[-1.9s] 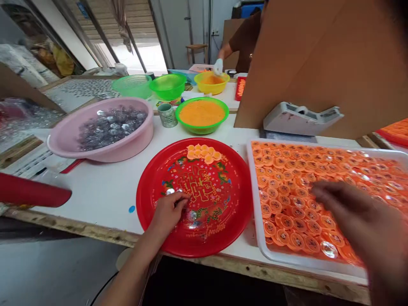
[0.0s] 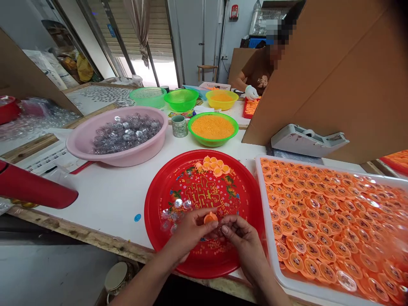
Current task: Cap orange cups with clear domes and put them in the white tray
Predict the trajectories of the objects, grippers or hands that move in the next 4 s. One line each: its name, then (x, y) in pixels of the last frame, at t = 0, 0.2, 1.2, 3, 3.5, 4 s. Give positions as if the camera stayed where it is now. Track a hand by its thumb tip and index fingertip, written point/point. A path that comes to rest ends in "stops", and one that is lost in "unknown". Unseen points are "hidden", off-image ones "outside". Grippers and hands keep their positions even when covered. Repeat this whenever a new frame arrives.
small orange cup: (210, 220) (213, 227) (220, 232) hidden hidden hidden
small orange cup: hidden hidden hidden hidden (189, 187) (178, 209)
clear plastic dome: (225, 226) (215, 226) (220, 227) hidden hidden hidden
left hand: (220, 221)/(220, 210) (217, 221)/(221, 213) (222, 240)/(225, 222) unknown
right hand: (222, 226)/(222, 225) (217, 229)/(218, 227) (228, 238)/(224, 238) unknown

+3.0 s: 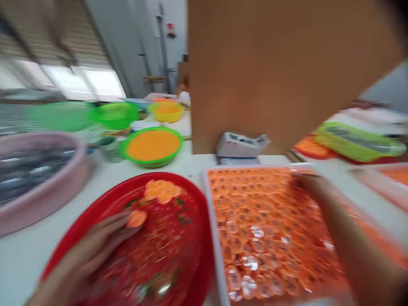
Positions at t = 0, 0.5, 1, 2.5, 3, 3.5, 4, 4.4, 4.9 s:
small orange cup: hidden (108, 252) outside outside outside outside outside outside outside

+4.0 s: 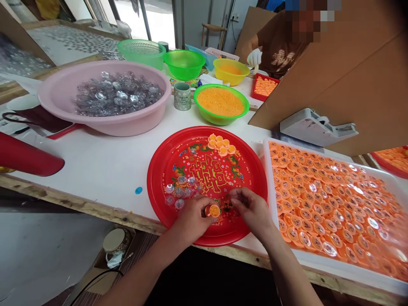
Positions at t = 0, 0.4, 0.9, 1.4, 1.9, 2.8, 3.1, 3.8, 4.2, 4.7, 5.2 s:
small orange cup: (214, 211) (213, 210) (188, 192) (186, 194) (190, 195) (206, 199) (209, 200) (217, 208) (219, 212) (223, 208) (224, 207)
clear plastic dome: hidden hidden hidden (207, 208) (214, 206) (229, 201) (227, 203) (219, 206) (221, 212) (224, 205) (224, 203)
left hand: (215, 216)/(219, 209) (213, 215)/(218, 210) (197, 195)/(197, 185) (196, 196)/(194, 186) (198, 195)/(196, 188) (215, 199)/(212, 194) (218, 206)/(216, 196) (220, 207)/(223, 205) (222, 204)/(222, 205) (228, 212)/(233, 197) (220, 213)/(227, 200)
right hand: (229, 200)/(227, 197) (227, 203)/(225, 199) (219, 211)/(212, 207) (221, 208)/(212, 208) (212, 209)/(207, 211) (232, 203)/(229, 196) (229, 202)/(231, 201) (222, 210)/(222, 210) (222, 209)/(220, 209) (230, 210)/(231, 210) (230, 211)/(229, 203)

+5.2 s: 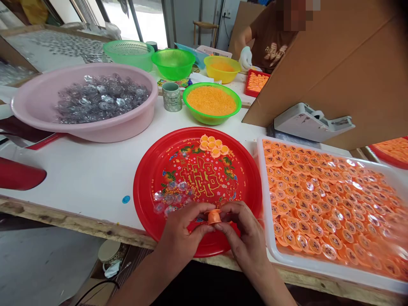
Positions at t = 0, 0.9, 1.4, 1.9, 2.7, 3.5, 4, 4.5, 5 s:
small orange cup: (214, 217) (329, 185) hidden hidden hidden hidden hidden hidden hidden
small orange cup: hidden hidden hidden (201, 142) (175, 183) (174, 197) (183, 203) (202, 210) (215, 212)
clear plastic dome: (214, 212) (330, 183) hidden hidden hidden hidden hidden hidden hidden
clear plastic dome: hidden hidden hidden hidden hidden hidden (207, 209) (213, 212) (217, 211)
right hand: (220, 221)/(219, 212) (343, 183)/(331, 186) (398, 161)/(395, 161) (335, 211)/(343, 201) (183, 216)/(170, 224) (209, 211)/(202, 214) (208, 216)/(205, 201) (213, 214)/(216, 210) (213, 212)/(222, 211)

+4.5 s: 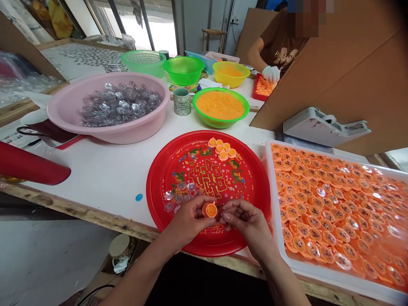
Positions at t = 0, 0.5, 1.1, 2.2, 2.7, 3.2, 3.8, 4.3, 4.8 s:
small orange cup: (210, 210) (224, 212) (227, 215) (388, 209) hidden hidden hidden hidden hidden
small orange cup: (223, 156) (223, 156) (223, 156) (223, 156) (219, 159) (216, 162) (196, 195) (186, 193) (210, 211)
clear plastic dome: (221, 212) (225, 211) (227, 210) (389, 207) hidden hidden hidden hidden hidden
left hand: (218, 221)/(218, 203) (223, 214)/(228, 198) (229, 220)/(230, 208) (234, 151)/(225, 150) unknown
right hand: (222, 214)/(224, 211) (222, 212)/(230, 212) (235, 220)/(232, 211) (405, 211)/(397, 213) outside/(405, 178) (328, 210)/(325, 201) (213, 214)/(203, 212) (205, 223)/(198, 220) (219, 213)/(223, 213)

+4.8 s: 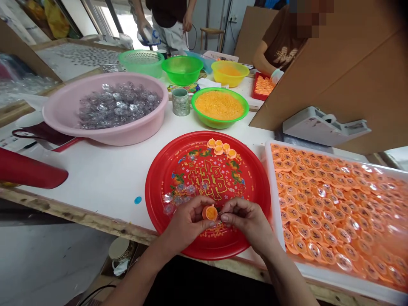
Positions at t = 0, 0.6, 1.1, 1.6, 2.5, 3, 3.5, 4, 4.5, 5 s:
small orange cup: (211, 213) (222, 214) (224, 215) (232, 212) hidden hidden hidden hidden hidden hidden
small orange cup: (231, 154) (231, 154) (231, 154) (231, 154) hidden hidden (229, 195) (206, 216) (206, 217) (191, 202)
clear plastic dome: (221, 216) (225, 215) (225, 209) (235, 206) hidden hidden hidden hidden hidden hidden
left hand: (216, 222)/(216, 206) (225, 225)/(223, 197) (221, 218)/(228, 205) (228, 215)/(238, 208) unknown
right hand: (220, 216)/(224, 216) (229, 214)/(230, 213) (231, 219)/(230, 212) (238, 216)/(236, 209) outside unknown

